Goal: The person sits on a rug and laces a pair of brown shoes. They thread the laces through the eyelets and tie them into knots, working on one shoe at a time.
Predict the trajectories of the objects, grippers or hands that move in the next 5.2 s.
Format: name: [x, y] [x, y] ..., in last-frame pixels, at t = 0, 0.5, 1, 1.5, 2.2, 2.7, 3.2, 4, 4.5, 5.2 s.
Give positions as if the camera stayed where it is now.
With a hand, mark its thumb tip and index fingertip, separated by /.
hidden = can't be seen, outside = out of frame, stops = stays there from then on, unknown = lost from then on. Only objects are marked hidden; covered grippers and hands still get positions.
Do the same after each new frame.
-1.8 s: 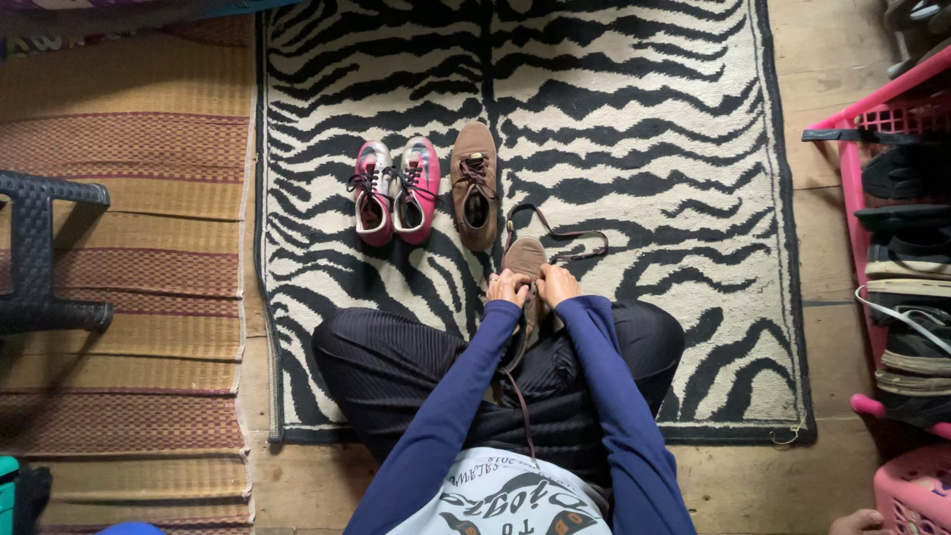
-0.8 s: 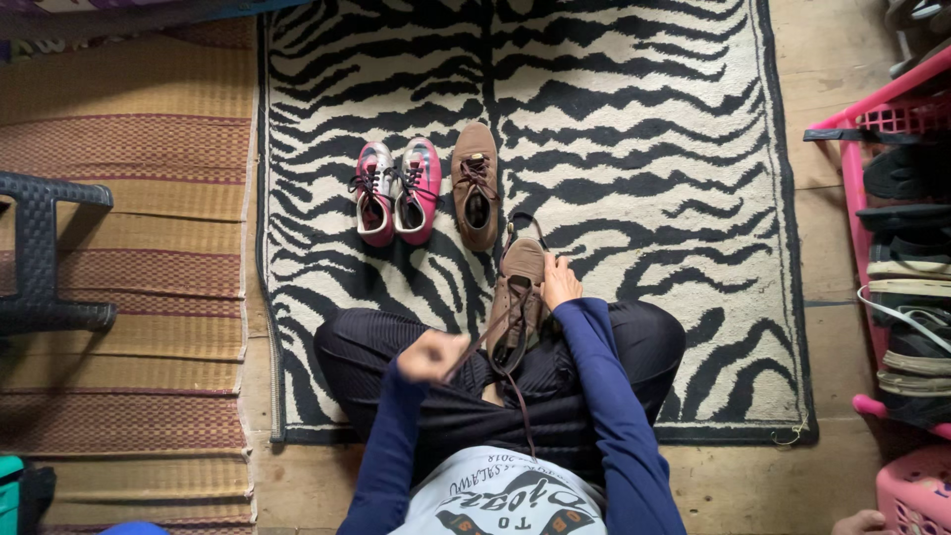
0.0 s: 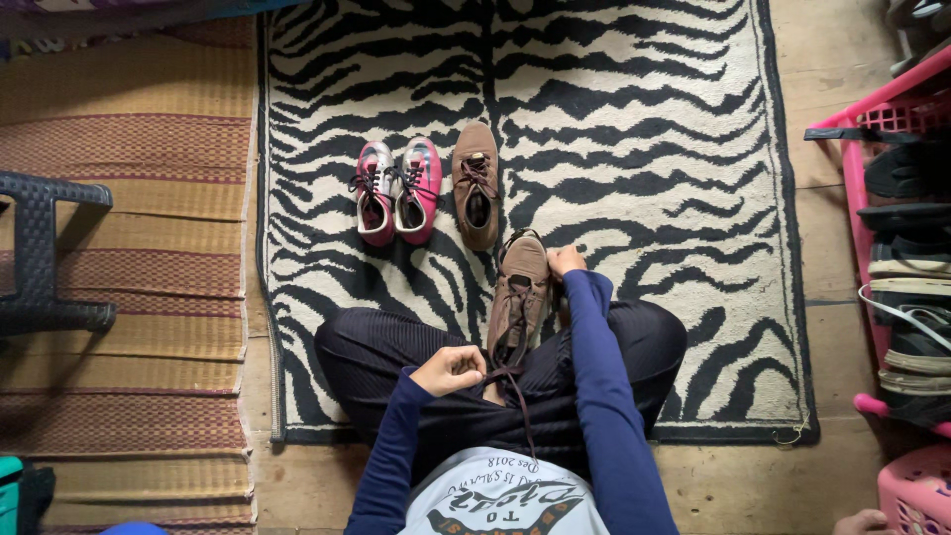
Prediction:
dark brown shoelace: [508, 339] [512, 349] [504, 363] [499, 360] [504, 319] [512, 299] [515, 301] [518, 298] [494, 348] [487, 379]
left hand: [482, 377]/[480, 376] [476, 433]/[478, 430] [422, 484]/[431, 479] [499, 329]/[501, 307] [481, 332]/[489, 305] [479, 331]/[487, 304] [497, 325]/[504, 303] [501, 312]/[505, 276] [479, 301]/[493, 293] [574, 456]/[590, 453]
right hand: [545, 247]/[549, 252] [521, 263]/[516, 272] [508, 342]/[512, 336] [485, 412]/[488, 413] [512, 288]/[520, 286] [496, 322]/[501, 321] [524, 309]/[521, 309] [526, 304]/[525, 320] [513, 425]/[522, 422] [466, 286]/[466, 278]

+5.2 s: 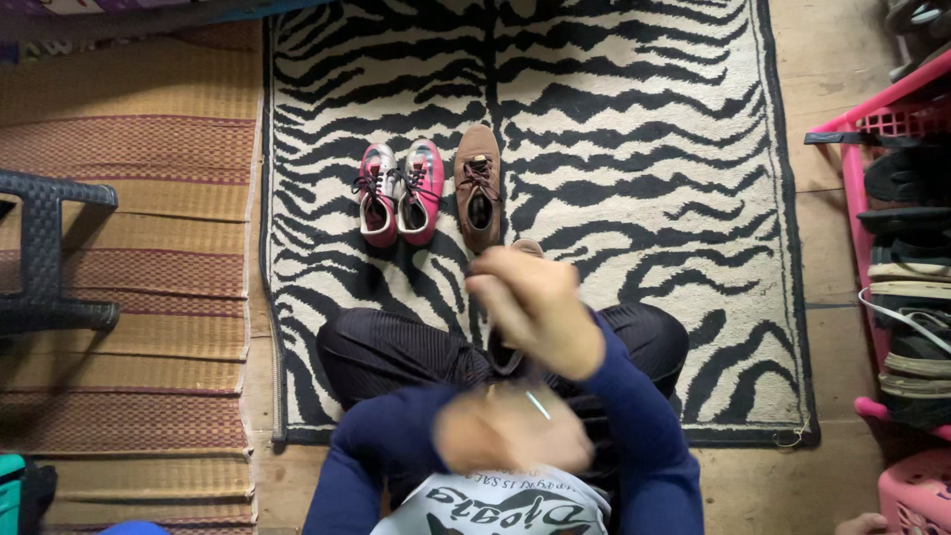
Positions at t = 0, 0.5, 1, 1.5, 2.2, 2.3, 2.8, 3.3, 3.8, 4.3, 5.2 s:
brown suede shoe: [508, 349] [515, 306] [518, 304] [518, 305] [516, 297] [513, 293] [511, 302] stops
dark brown shoelace: [495, 372] [516, 293] [524, 290] [516, 275] [519, 325] [517, 325] [528, 336] [525, 339] [521, 312] [515, 302] [512, 300]
left hand: [582, 449]/[598, 446] [473, 283]/[480, 267] [514, 283]/[514, 268] [506, 274]/[502, 262] [507, 316]/[509, 301] [507, 314]/[507, 300] [505, 311]/[498, 308] [507, 308]/[498, 304] [510, 282]/[511, 278] [508, 273]/[502, 275] [508, 273]/[502, 277]
right hand: [474, 279]/[474, 272] [519, 267]/[525, 257] [522, 275]/[526, 271] [527, 277]/[541, 279] [513, 362]/[520, 364] [529, 325]/[539, 319] [517, 276]/[522, 265] [509, 273]/[513, 263] [517, 289]/[519, 277] [524, 298]/[527, 297] [513, 328]/[516, 316]

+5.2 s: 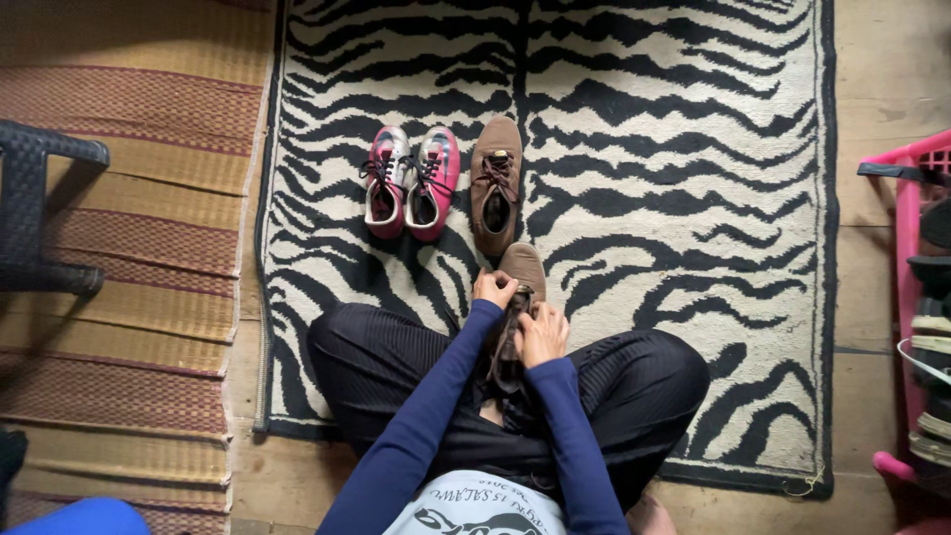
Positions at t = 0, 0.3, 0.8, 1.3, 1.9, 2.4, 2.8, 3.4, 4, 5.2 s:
dark brown shoelace: [519, 305] [518, 307] [516, 313] [515, 316] [511, 323] [515, 320] [527, 335] [531, 342] [524, 308] [513, 297]
left hand: [518, 276]/[511, 279] [508, 293]/[501, 275] [515, 314]/[506, 308] [513, 324]/[506, 313] [501, 348]/[497, 343] [493, 325]/[491, 322] [544, 398]/[549, 396] [552, 469]/[561, 443] [493, 358]/[497, 310] [494, 300]/[505, 281]
right hand: [517, 333]/[521, 322] [518, 341]/[521, 331] [518, 340]/[522, 331] [518, 339]/[522, 329] [517, 342]/[519, 331] [536, 328]/[537, 330] [590, 367]/[580, 366] [645, 333]/[631, 336] [533, 304]/[523, 297] [525, 298]/[520, 294]

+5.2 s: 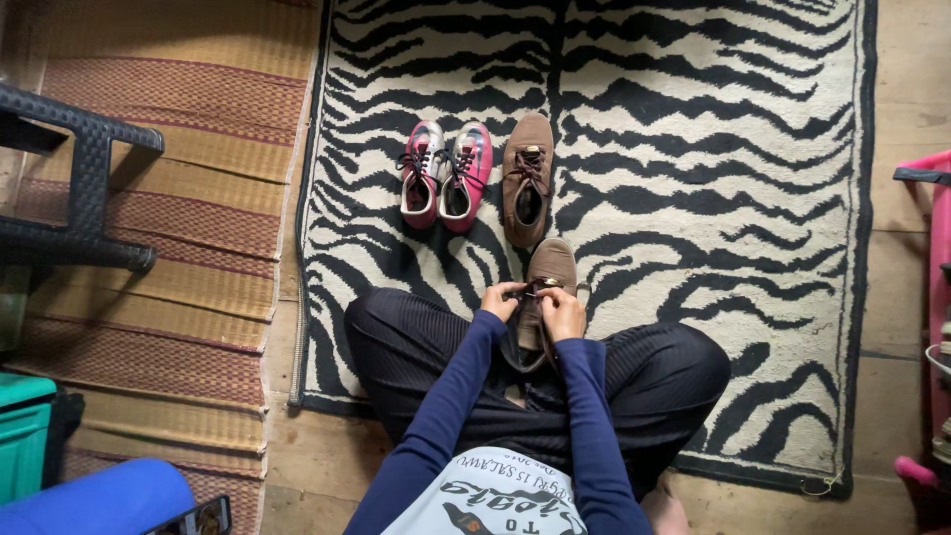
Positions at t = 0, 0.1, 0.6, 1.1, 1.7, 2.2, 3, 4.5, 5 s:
dark brown shoelace: [535, 294] [534, 294] [533, 291] [529, 291] [529, 290] [516, 285] [468, 288] [529, 291] [536, 291]
left hand: [516, 297]/[527, 278] [518, 298]/[530, 279] [519, 300]/[530, 281] [520, 300]/[531, 280] [519, 298]/[526, 281] [494, 263]/[496, 259] [405, 272]/[411, 257] [534, 294]/[531, 294] [539, 286]/[543, 284]
right hand: [547, 296]/[542, 291] [548, 295]/[543, 290] [547, 291]/[544, 288] [545, 289]/[543, 289] [537, 289]/[539, 289] [531, 300]/[556, 274] [538, 319]/[544, 301] [558, 283]/[570, 289] [562, 301]/[567, 292]

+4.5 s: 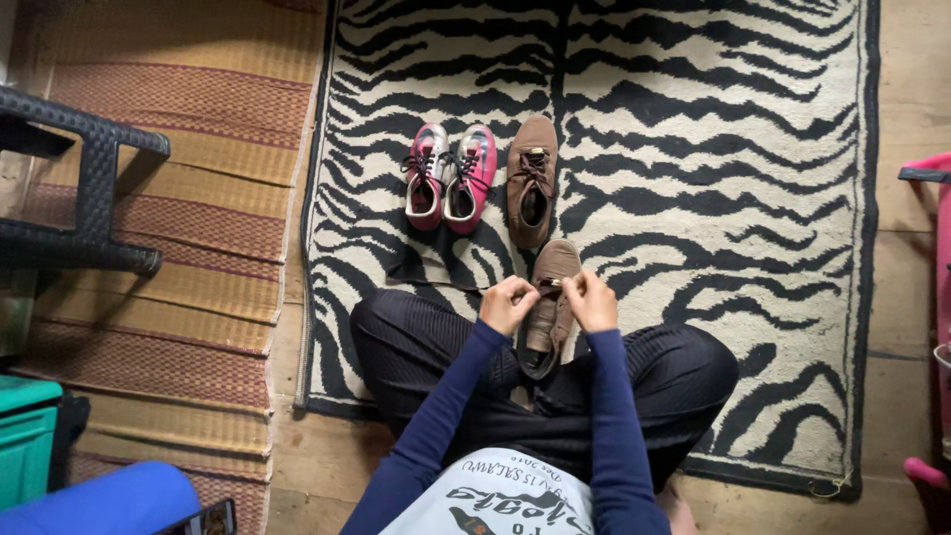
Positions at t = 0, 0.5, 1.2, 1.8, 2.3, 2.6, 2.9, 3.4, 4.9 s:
dark brown shoelace: [532, 290] [538, 290] [550, 290] [556, 291] [566, 290] [600, 304] [631, 320] [592, 306] [501, 285]
left hand: [537, 293]/[534, 293] [541, 285]/[545, 284] [557, 287]/[554, 286] [557, 292]/[554, 291] [545, 291]/[543, 275] [531, 300]/[524, 275] [505, 287]/[504, 288] [537, 321]/[538, 295] [394, 278]/[403, 277]
right hand: [561, 282]/[572, 288] [564, 301]/[569, 292] [575, 297]/[569, 286] [574, 296]/[568, 288] [591, 282]/[591, 285] [759, 333]/[750, 341] [902, 429]/[903, 426] [670, 306]/[673, 302] [556, 314]/[574, 282]

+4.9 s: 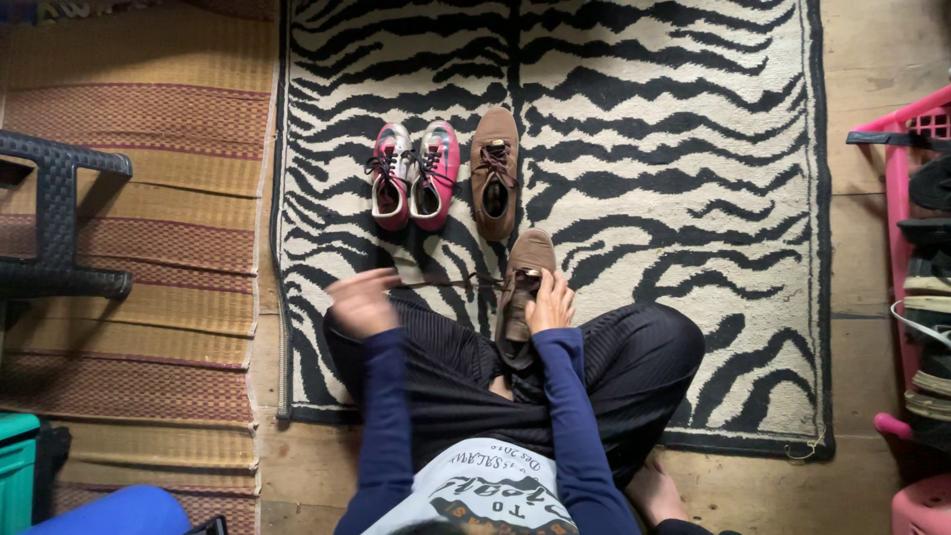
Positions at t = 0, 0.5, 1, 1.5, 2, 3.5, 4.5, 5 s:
dark brown shoelace: [473, 281] [472, 313] [480, 281] [447, 305] [475, 303] [533, 296] [578, 298] [594, 313]
left hand: [364, 281]/[374, 279] [434, 313]/[441, 309] [434, 286]/[441, 285] [256, 371]/[266, 367] [431, 319]/[432, 299] [522, 294]/[523, 285] [506, 305]/[503, 280] [486, 296]/[487, 292]
right hand: [531, 305]/[546, 273] [530, 299]/[539, 276] [536, 298]/[545, 290] [541, 297]/[542, 292] [539, 297]/[541, 292] [543, 297]/[544, 294] [742, 308]/[742, 308] [842, 364]/[830, 360]

